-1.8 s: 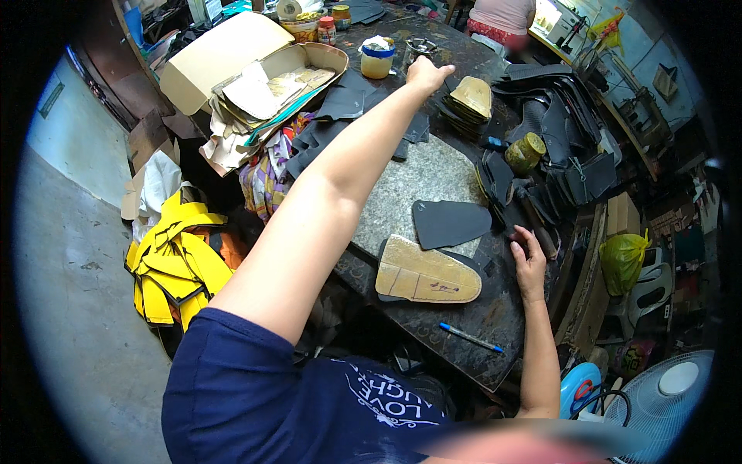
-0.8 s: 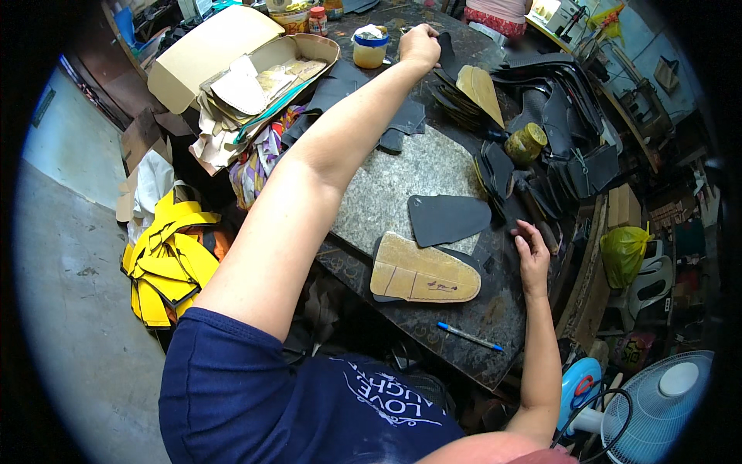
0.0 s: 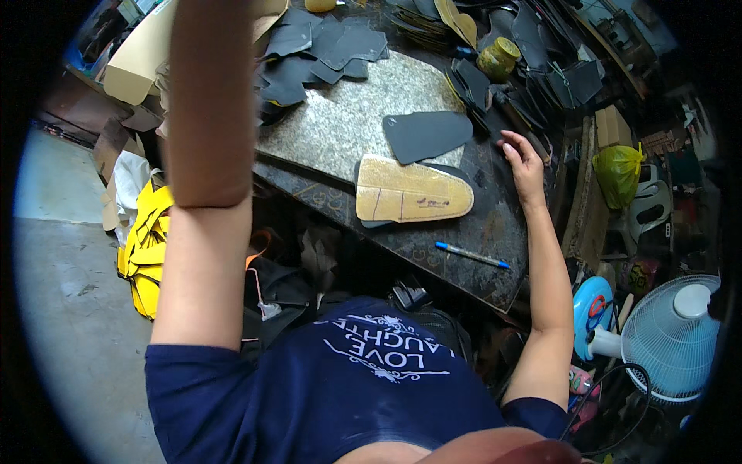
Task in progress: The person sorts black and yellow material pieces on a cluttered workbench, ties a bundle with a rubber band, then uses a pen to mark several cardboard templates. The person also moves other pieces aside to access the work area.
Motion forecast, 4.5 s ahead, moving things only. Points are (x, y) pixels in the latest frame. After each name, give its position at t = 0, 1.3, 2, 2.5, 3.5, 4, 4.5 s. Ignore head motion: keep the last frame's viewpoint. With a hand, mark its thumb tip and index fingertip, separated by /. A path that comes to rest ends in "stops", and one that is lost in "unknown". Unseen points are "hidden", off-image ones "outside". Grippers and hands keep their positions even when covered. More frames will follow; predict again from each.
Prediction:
blue ballpoint pen: (472, 254) (471, 249) (519, 153) (512, 182) (503, 183) (510, 177) (512, 175)
tan tongue-shaped template with black backing piece: (412, 193) (412, 193) (427, 195) (426, 145) (446, 16) (438, 15) (438, 15)
black tongue-shaped piece: (425, 135) (425, 135) (425, 135) (441, 112) hidden hidden hidden
left hand: (405, 4)/outside (291, 46)/(291, 1) (297, 143)/(275, 91) (425, 138)/(420, 111) (431, 3)/outside (439, 82)/(443, 63) (268, 100)/(252, 80)
right hand: (505, 145)/(502, 134) (488, 254)/(490, 244) (486, 183)/(492, 179) (504, 185)/(508, 169) (502, 189)/(501, 179) (505, 182)/(504, 176) (508, 183)/(508, 176)

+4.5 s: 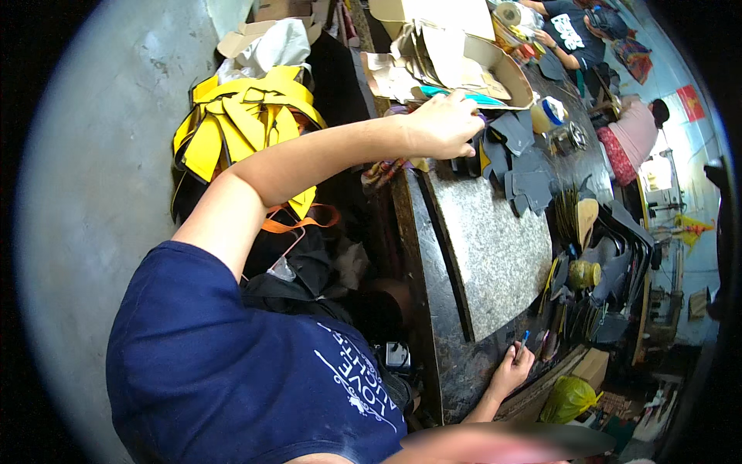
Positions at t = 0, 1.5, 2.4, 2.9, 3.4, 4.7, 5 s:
blue ballpoint pen: (521, 347) (502, 307) (500, 305) (501, 304) (502, 304) hidden (502, 303)
stack of black L-shaped pieces: (466, 157) (514, 267) (513, 263) (513, 263) (514, 261) hidden (516, 260)
pile of paper and cardboard patterns: (441, 56) (447, 58) (466, 67) (473, 77) (475, 72) (488, 71) (498, 71)
yellow L-shaped template: hidden hidden hidden hidden hidden (476, 87) (478, 70)
left hand: (467, 154)/(472, 128) (448, 67)/(416, 52) (471, 72)/(457, 60) (467, 55)/(455, 47) (459, 49)/(440, 37) (484, 69)/(493, 55) (489, 56)/(489, 43)
right hand: (514, 349)/(518, 345) (486, 299)/(522, 282) (489, 297)/(518, 280) stops

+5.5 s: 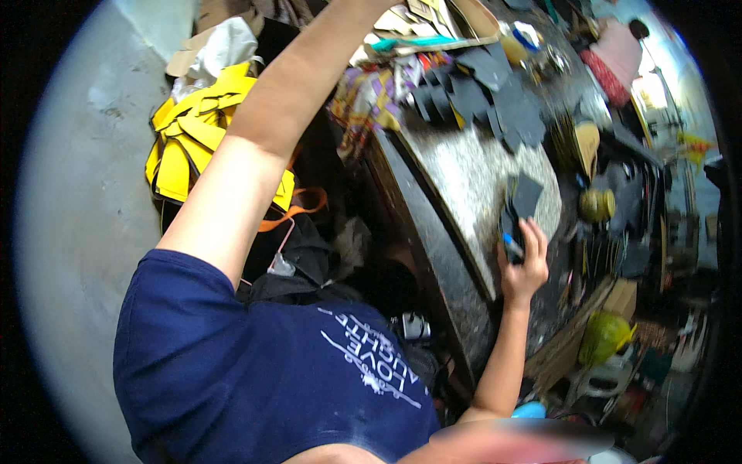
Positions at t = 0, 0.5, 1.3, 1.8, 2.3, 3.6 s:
blue ballpoint pen: (512, 247) (523, 250) (564, 270) (564, 289) (541, 213) (574, 170)
stack of black L-shaped pieces: (521, 204) (533, 236) (537, 257) (530, 279) stops
yellow L-shaped template: (473, 86) (509, 198) (497, 206) (502, 221) (499, 226) (562, 206)
brown L-shaped template with white back: hidden (471, 205) (461, 178) (459, 188) (470, 184) (489, 173)
brown L-shaped cardboard template: hidden hidden (479, 179) (479, 189) (487, 186) (537, 175)
brown L-shaped cardboard template: hidden hidden (493, 176) (499, 185) (504, 189) (531, 218)
left hand: outside (508, 189)/(518, 168) (503, 163)/(514, 148) (507, 169)/(513, 152) (508, 155)/(523, 149) (507, 143)/(514, 139)
right hand: (501, 242)/(523, 220) (513, 268)/(533, 236) (538, 269)/(542, 265) (557, 294)/(563, 297) (520, 233)/(531, 234) (551, 177)/(560, 175)

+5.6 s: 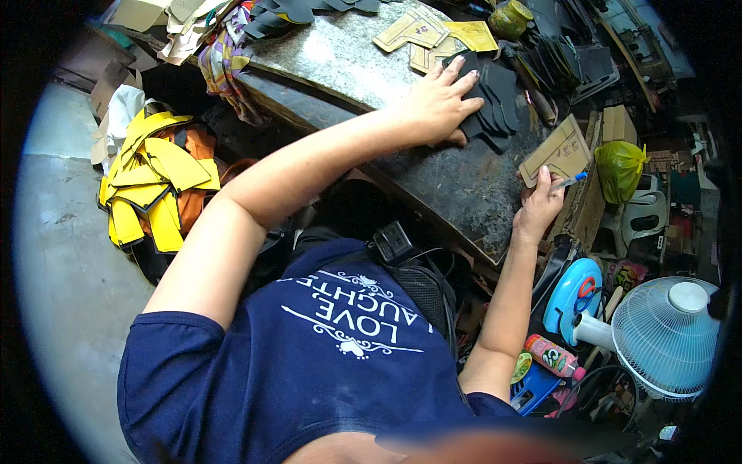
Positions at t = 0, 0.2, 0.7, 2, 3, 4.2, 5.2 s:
blue ballpoint pen: (566, 183) (571, 189) (581, 204) (538, 190) (485, 178) (528, 193) (554, 191)
stack of black L-shaped pieces: (489, 102) (504, 91) (499, 104) stops
brown L-shaped template with white back: (558, 154) (566, 160) (581, 172) (506, 174) (478, 156) (483, 163) (520, 162)
single black L-shaped piece: hidden hidden (506, 79) (475, 149) (462, 120) hidden (482, 163)
left hand: (461, 137)/(486, 96) (467, 111)/(488, 80) (520, 124)/(520, 118) (450, 171)/(470, 137) (463, 180)/(469, 143) (464, 183)/(474, 147) (458, 180)/(478, 123)
right hand: (544, 165)/(540, 165) (550, 169)/(545, 163) (572, 182)/(559, 171) (519, 203)/(534, 179) (486, 193)/(502, 167) (500, 204)/(511, 193) (535, 197)/(532, 193)

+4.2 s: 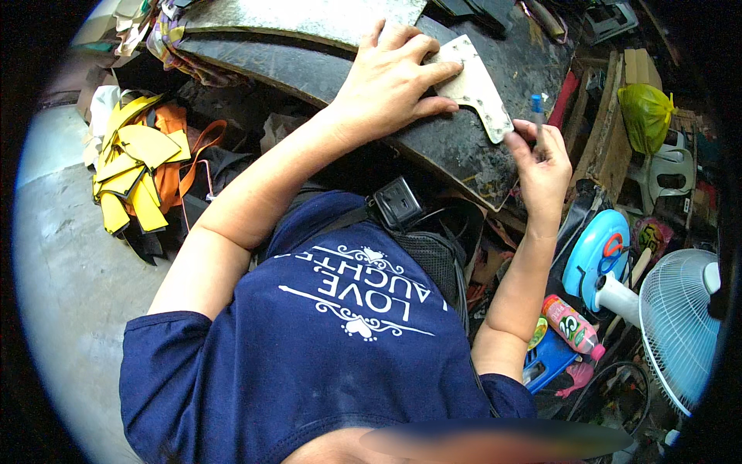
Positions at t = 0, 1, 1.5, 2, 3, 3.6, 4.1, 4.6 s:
blue ballpoint pen: (538, 122) (573, 124) (565, 127) (491, 121) (579, 129) (577, 130) (539, 130) (485, 141)
brown L-shaped template with white back: (473, 84) (527, 87) (521, 86) (470, 78) (527, 89) (525, 88) (509, 67) (467, 85)
single black L-shaped piece: hidden (470, 82) (470, 84) (438, 82) (476, 89) (476, 89) (470, 84) (432, 99)
left hand: (450, 109)/(458, 64) (442, 106)/(455, 32) (442, 109)/(456, 33) (444, 111)/(450, 34) (444, 113)/(450, 58) (442, 111)/(450, 64) (443, 110)/(453, 21) (438, 114)/(452, 62)
right hand: (502, 134)/(516, 122) (549, 129)/(545, 125) (532, 129)/(537, 120) (493, 134)/(499, 115) (547, 126)/(545, 121) (545, 126)/(544, 118) (530, 122)/(535, 97) (486, 144)/(484, 119)

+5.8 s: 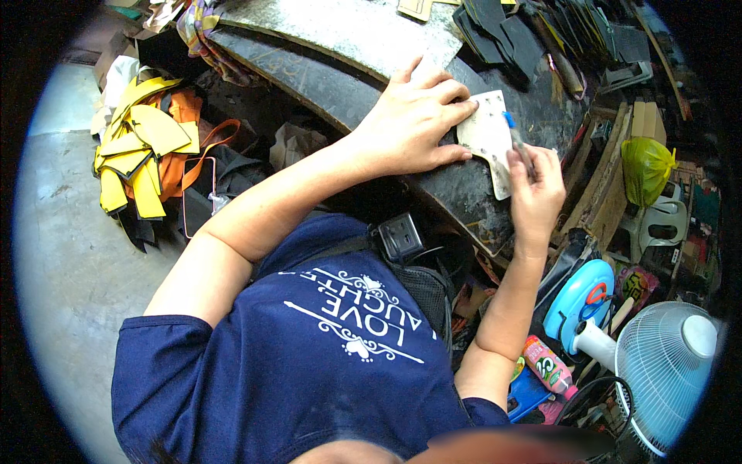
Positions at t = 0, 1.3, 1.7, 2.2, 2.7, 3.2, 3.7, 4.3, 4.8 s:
blue ballpoint pen: (517, 142) (552, 184) (576, 185) (559, 101) (550, 93) (523, 86) (526, 99) (559, 118) (561, 122)
left hand: (463, 153)/(475, 103) (464, 157)/(488, 114) (469, 157)/(485, 121) (466, 150)/(486, 113) (466, 145)/(484, 84) (465, 146)/(481, 82) (467, 147)/(477, 58) (468, 147)/(480, 64) (467, 146)/(483, 68)
right hand: (511, 152)/(521, 143) (518, 188)/(527, 184) (569, 167)/(548, 163) (526, 82)/(528, 89) (516, 79)/(521, 87) (495, 83)/(500, 88) (486, 91)/(488, 94) (525, 102)/(528, 107) (531, 101)/(533, 106)

